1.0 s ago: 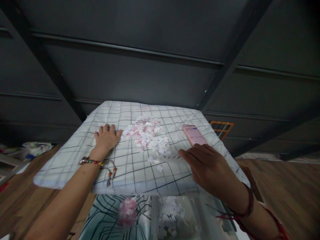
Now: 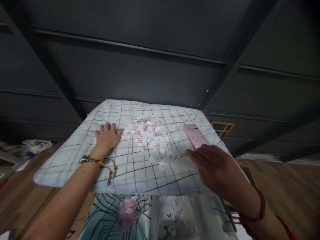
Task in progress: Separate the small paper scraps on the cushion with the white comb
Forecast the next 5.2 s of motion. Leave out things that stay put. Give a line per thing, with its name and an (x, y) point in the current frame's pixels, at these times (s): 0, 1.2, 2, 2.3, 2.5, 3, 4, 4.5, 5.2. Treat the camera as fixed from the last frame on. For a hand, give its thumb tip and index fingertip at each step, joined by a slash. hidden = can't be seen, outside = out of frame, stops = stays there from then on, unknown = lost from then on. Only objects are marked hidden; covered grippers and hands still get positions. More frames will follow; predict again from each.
white comb: (175, 159) (175, 167) (188, 181) (193, 185) (179, 159) (172, 158) (177, 156) (172, 158) (166, 156)
left hand: (121, 129)/(114, 125) (121, 129)/(115, 125) (121, 129)/(115, 126) (121, 129)/(115, 125) (120, 129)/(114, 124) (120, 126)/(117, 120) (143, 146)/(139, 148) stops
right hand: (198, 158)/(184, 155) (199, 160)/(184, 161) (220, 175)/(200, 178) (225, 178)/(207, 178) (203, 156)/(189, 155) (199, 158)/(183, 156) (204, 158)/(188, 155) (201, 159)/(183, 157) (191, 152)/(177, 154)

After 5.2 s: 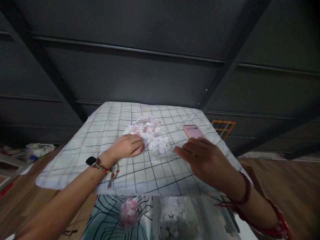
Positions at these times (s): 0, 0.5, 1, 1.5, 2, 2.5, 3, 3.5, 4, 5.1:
white comb: (165, 157) (173, 159) (169, 163) (181, 160) (175, 162) (179, 163) (169, 183) (152, 197) (170, 164) (178, 176)
small white paper scrap: (154, 161) (152, 169) (151, 176) (151, 176) (151, 176) (151, 176) (151, 176) (151, 176) (151, 176) (159, 177)
right hand: (190, 152)/(176, 154) (204, 157)/(185, 157) (198, 163)/(181, 163) (210, 162)/(193, 159) (206, 165)/(188, 163) (209, 168)/(194, 167) (202, 186)/(185, 183) (186, 207)/(169, 197) (196, 168)/(182, 167) (204, 166)/(191, 170)

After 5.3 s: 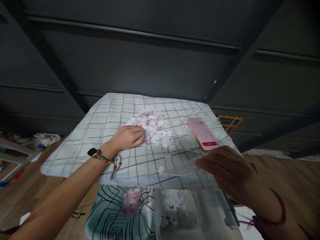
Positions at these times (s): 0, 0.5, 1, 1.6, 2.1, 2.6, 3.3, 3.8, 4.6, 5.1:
white comb: (182, 169) (179, 156) (181, 159) (176, 172) (176, 178) (159, 192) (196, 170) (198, 163) (188, 163) (186, 156)
small white paper scrap: (161, 169) (157, 165) stops
right hand: (212, 163)/(197, 167) (207, 157)/(193, 159) (214, 164)/(196, 164) (212, 177)/(193, 176) (211, 187)/(192, 182) (197, 203)/(175, 196) (221, 177)/(213, 168) (225, 170)/(218, 162) (218, 166)/(201, 163) (214, 162)/(199, 159)

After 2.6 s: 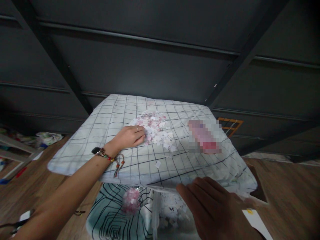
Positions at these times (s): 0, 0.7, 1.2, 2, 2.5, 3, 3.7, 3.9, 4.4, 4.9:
white comb: (161, 189) (196, 169) (198, 162) (188, 162) (187, 155) (190, 152) (191, 153) (192, 156) (191, 157) (194, 152)
right hand: (197, 198)/(176, 192) (219, 175)/(212, 167) (223, 169)/(216, 161) (216, 165)/(201, 162) (213, 162)/(199, 158) (219, 160)/(205, 155) (218, 160)/(204, 155) (219, 160)/(205, 156) (219, 161)/(205, 157) (219, 159)/(208, 153)

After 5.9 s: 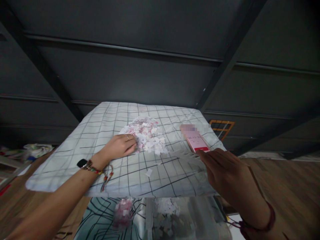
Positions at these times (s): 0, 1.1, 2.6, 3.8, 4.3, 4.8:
white comb: (187, 159) (182, 163) (180, 158) (178, 158) (179, 153) (175, 156)
right hand: (208, 161)/(197, 156) (208, 168)/(195, 165) (206, 167)/(193, 162) (204, 166)/(192, 160) (203, 159)/(191, 154) (198, 160)/(186, 155)

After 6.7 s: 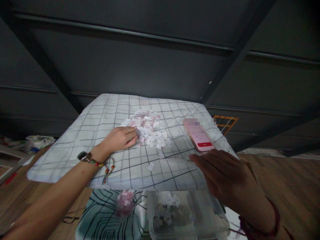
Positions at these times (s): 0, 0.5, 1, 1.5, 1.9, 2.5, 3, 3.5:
white comb: (177, 157) (176, 163) (166, 167) (166, 167) (175, 163) (188, 171) (192, 175) (194, 180)
small white paper scrap: (151, 167) (151, 167) (152, 167) (158, 170) (165, 174) (171, 178) (176, 182) hidden
right hand: (205, 164)/(192, 160) (205, 165)/(190, 162) (190, 160)/(179, 162) (187, 156)/(179, 161) (200, 153)/(187, 157) (220, 166)/(203, 169) (225, 175)/(207, 174) (227, 180)/(209, 180)

